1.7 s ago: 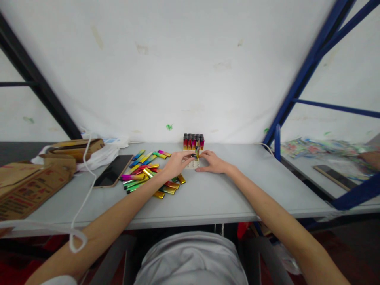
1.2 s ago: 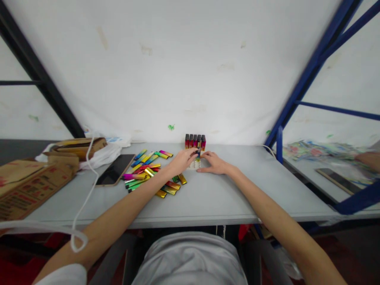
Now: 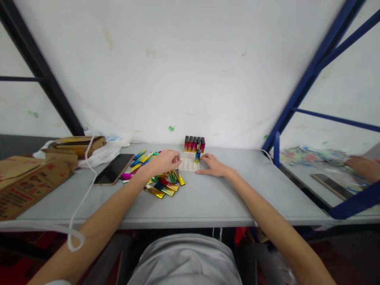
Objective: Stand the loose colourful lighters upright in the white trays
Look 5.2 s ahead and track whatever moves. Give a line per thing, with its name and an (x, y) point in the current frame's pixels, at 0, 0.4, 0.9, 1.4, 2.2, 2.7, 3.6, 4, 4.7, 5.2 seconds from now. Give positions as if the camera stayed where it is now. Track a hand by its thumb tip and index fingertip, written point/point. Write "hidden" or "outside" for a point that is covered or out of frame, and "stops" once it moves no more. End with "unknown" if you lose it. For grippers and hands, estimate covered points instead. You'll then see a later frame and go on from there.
silver and gold lighter: (180, 178) (180, 178) (180, 177) (181, 177) (181, 152) (183, 155) (181, 156) (192, 161) (196, 161) (197, 161)
left hand: (182, 163)/(179, 164) (179, 176)/(172, 169) (186, 182)/(175, 168) (185, 187)/(180, 172) (189, 153)/(187, 151) (189, 154)/(180, 163) (190, 154)/(186, 154) (195, 158)/(195, 156) (198, 160)/(201, 158) (199, 158)/(200, 154)

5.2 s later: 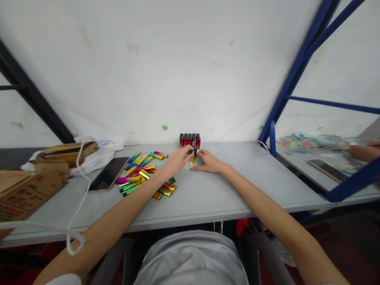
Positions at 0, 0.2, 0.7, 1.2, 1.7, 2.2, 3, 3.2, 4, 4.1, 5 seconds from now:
green and gold lighter: (172, 180) (172, 180) (172, 180) (174, 171) (172, 150) (171, 155) (175, 156) (174, 155) (188, 160) (190, 161) (194, 161)
left hand: (194, 155)/(196, 151) (194, 156)/(197, 150) (171, 170)/(169, 170) (171, 174)/(171, 170) (181, 153)/(177, 150) (174, 146)/(173, 156) (177, 149)/(177, 157) (177, 146)/(179, 155) (190, 157)/(191, 152) (190, 158)/(193, 154) (194, 159)/(197, 152)

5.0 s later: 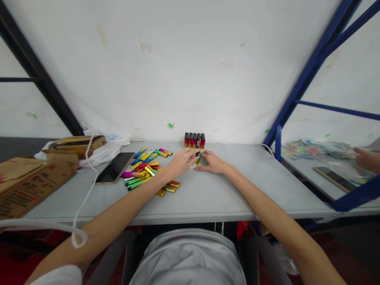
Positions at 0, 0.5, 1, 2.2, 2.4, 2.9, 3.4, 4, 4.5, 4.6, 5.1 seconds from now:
red and gold lighter: (173, 184) (173, 184) (178, 179) (184, 158) (185, 158) (185, 158) (193, 160) (197, 161) stops
left hand: (198, 158)/(202, 151) (169, 176)/(171, 172) (174, 180)/(172, 175) (189, 149)/(183, 160) (189, 153)/(184, 162) (192, 151)/(189, 155) (196, 160)/(198, 156) (197, 159)/(199, 157) (197, 162)/(198, 155) (197, 163)/(198, 156) (164, 152)/(168, 148)

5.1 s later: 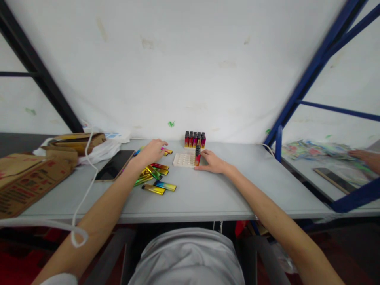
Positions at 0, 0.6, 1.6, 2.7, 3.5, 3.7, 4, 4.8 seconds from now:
magenta and gold lighter: (166, 150) (168, 152) (177, 149) (179, 152) (178, 153) (179, 152) (181, 152) (188, 155)
left hand: (165, 150)/(168, 146) (170, 154)/(170, 153) (185, 145)/(180, 147) (184, 152)/(178, 158) (184, 153)/(179, 158) (187, 152)/(179, 158) (189, 152)/(184, 151) (191, 152)/(192, 151)

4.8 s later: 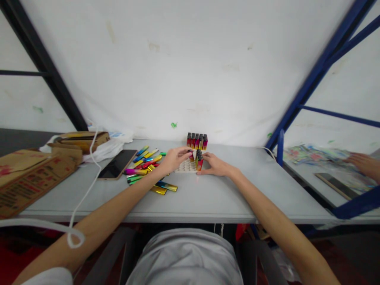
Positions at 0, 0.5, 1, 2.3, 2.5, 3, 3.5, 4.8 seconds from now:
green and gold lighter: (165, 154) (165, 154) (165, 154) (179, 145) (183, 153) (182, 156) (183, 153) (192, 157)
left hand: (193, 154)/(194, 152) (196, 155)/(197, 151) (194, 160)/(196, 155) (185, 142)/(181, 143) (190, 147)/(187, 151) (191, 150)/(183, 158) (189, 153)/(183, 160) (194, 156)/(195, 154)

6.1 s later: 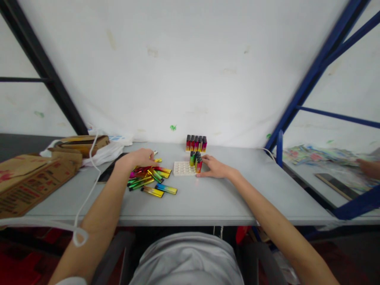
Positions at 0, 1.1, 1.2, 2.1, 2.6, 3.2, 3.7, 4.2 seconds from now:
red and gold lighter: (153, 164) (176, 150) (178, 153) (181, 155) (181, 156) (184, 154) (190, 160) (191, 161)
left hand: (159, 164)/(151, 162) (183, 151)/(178, 152) (186, 153)/(180, 154) (188, 153)/(180, 162) (186, 156)/(182, 161) (191, 154)/(186, 153) (194, 160)/(195, 158) (194, 163)/(195, 155)

